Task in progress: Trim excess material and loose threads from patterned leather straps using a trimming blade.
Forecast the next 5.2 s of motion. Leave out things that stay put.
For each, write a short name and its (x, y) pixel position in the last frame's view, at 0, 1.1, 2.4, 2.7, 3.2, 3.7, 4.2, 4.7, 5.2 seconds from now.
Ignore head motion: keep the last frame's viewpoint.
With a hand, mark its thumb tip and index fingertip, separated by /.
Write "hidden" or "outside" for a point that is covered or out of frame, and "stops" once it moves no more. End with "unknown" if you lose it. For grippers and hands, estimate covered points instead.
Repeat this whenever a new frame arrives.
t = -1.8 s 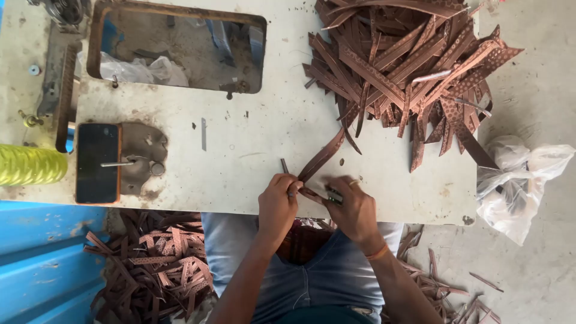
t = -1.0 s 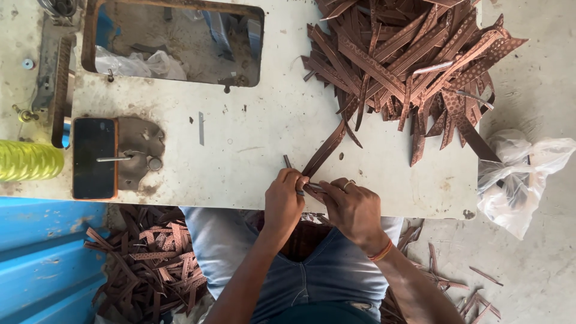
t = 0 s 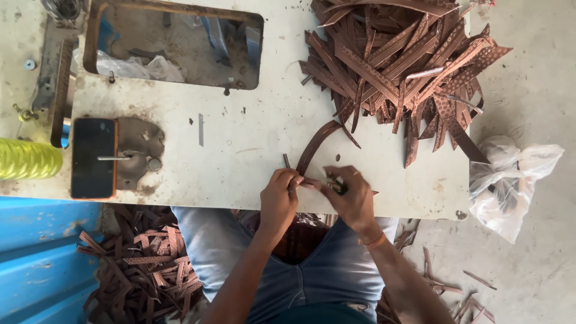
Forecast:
metal thread snips: (334, 184) (309, 178) (333, 182) (313, 182) (310, 181) (313, 182) (304, 179) (319, 180) (307, 183)
left hand: (299, 178)/(297, 178) (301, 188)/(300, 179) (298, 177)/(298, 173) (297, 176)/(299, 171) (297, 179)/(300, 175) (292, 176)/(288, 177) (295, 177)/(291, 178) (283, 174)/(287, 179) (282, 174)/(282, 178)
right hand: (318, 184)/(325, 168) (318, 181)/(315, 175) (323, 185)/(329, 166) (320, 185)/(317, 176) (314, 184)/(312, 178) (315, 184)/(313, 176) (311, 181)/(307, 177) (313, 185)/(318, 169) (304, 191)/(306, 177)

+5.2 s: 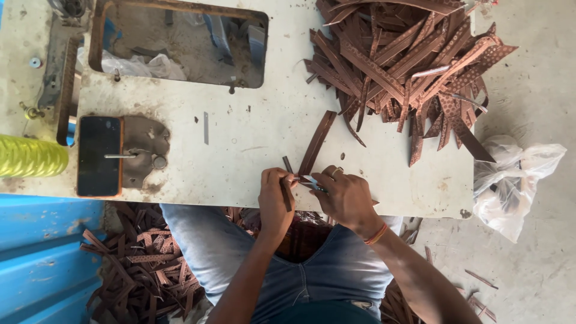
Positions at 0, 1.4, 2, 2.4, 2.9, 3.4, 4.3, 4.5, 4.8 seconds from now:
metal thread snips: (314, 184) (287, 199) (387, 107) (335, 168) (335, 177) (323, 185) (320, 183) stops
brown V-shaped leather strap: (311, 157) (288, 171) hidden hidden hidden hidden hidden hidden hidden
brown V-shaped leather strap: hidden hidden (408, 87) (296, 182) (304, 161) (315, 155) stops
left hand: (289, 174)/(289, 178) (288, 228)/(288, 233) (295, 222)/(292, 215) (309, 231)/(307, 232) (293, 206)/(294, 174) (310, 183)/(306, 175) (301, 177)/(302, 178) stops
right hand: (311, 191)/(314, 177) (276, 213)/(283, 191) (385, 99)/(397, 90) (325, 165)/(330, 155) (335, 183)/(334, 168) (314, 184)/(314, 175) (327, 187)/(325, 177) stops

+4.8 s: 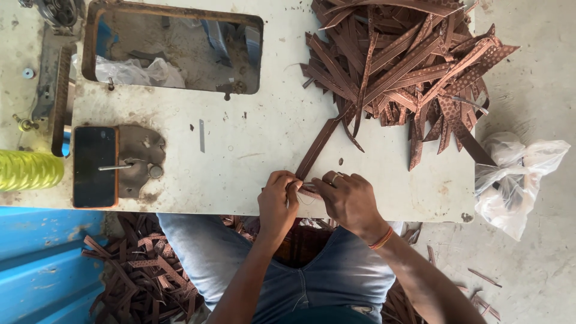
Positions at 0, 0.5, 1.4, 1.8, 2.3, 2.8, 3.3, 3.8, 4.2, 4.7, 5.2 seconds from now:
metal thread snips: (311, 186) (314, 187) (309, 185) (324, 185) (314, 185) (308, 186) (308, 184) (312, 187) (311, 183) (310, 184) (315, 183)
right hand: (323, 191)/(315, 183) (318, 192)/(317, 184) (318, 183)/(316, 183) (322, 189)/(326, 175) (321, 190)/(317, 178) (316, 186)/(314, 185) (313, 186)/(312, 183) (313, 190)/(311, 184) (316, 185)/(311, 179) (315, 185)/(310, 181) (312, 187)/(312, 176)

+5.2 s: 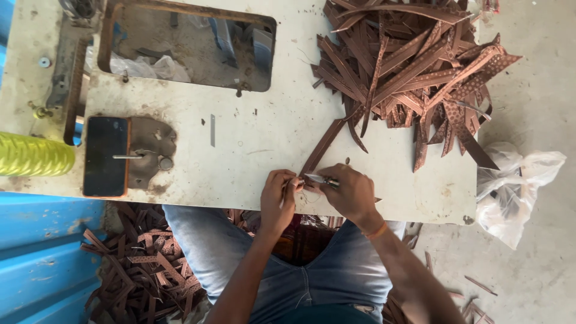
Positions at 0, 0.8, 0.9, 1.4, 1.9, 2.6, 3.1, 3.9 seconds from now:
metal thread snips: (322, 180) (328, 184) (325, 186) (317, 186) (311, 186) (323, 187) (324, 190) (319, 191)
right hand: (319, 184)/(319, 173) (320, 188)/(329, 176) (321, 190)/(327, 177) (315, 187)/(318, 182) (317, 187)/(316, 186) (317, 190)/(321, 178) (319, 192)/(325, 178) (311, 192)/(322, 174)

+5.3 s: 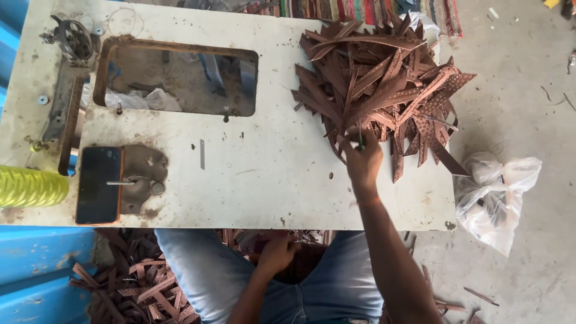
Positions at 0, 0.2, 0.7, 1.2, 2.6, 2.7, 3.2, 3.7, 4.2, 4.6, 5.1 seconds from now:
metal thread snips: (358, 140) (319, 198) (317, 189) (324, 195) (307, 204) (314, 204) (306, 202) (304, 203) (321, 195) (307, 200) (303, 201)
brown V-shaped leather strap: (351, 119) (304, 173) (288, 183) (304, 178) stops
left hand: (297, 245)/(292, 245) (302, 255)/(298, 260) (285, 210)/(285, 198) (294, 199)/(293, 198) stops
right hand: (341, 137)/(350, 134) (312, 190)/(313, 183) (315, 191)/(313, 178) (314, 197)/(319, 186) (318, 203)/(311, 201) (318, 207)/(315, 199) (313, 207)/(310, 197) (317, 203)/(310, 202) (313, 201)/(321, 189) (314, 203)/(312, 193) (310, 200)/(308, 199)

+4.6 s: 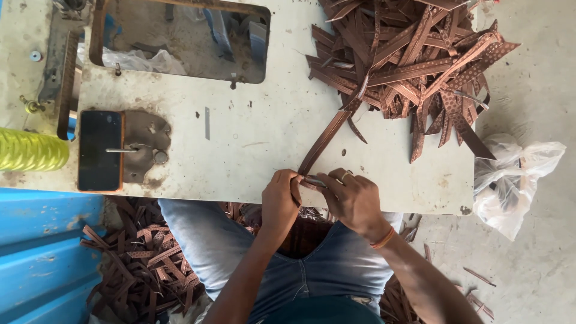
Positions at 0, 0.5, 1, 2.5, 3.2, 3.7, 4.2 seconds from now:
metal thread snips: (314, 182) (309, 182) (310, 183) (310, 182) (310, 184) (348, 177) (255, 224)
brown V-shaped leather strap: (313, 155) (316, 158) (317, 159) (311, 157) (314, 160) (345, 159) (235, 190)
left hand: (298, 176)/(296, 176) (297, 179)/(295, 179) (297, 181)/(297, 179) (297, 184)/(294, 181) (294, 181)/(293, 180) (263, 173)/(266, 173) (288, 225)/(288, 228)
right hand: (322, 186)/(321, 175) (318, 182)/(315, 180) (320, 187)/(315, 178) (316, 185)/(314, 176) (317, 189)/(315, 181) (340, 176)/(352, 167) (263, 233)/(246, 209)

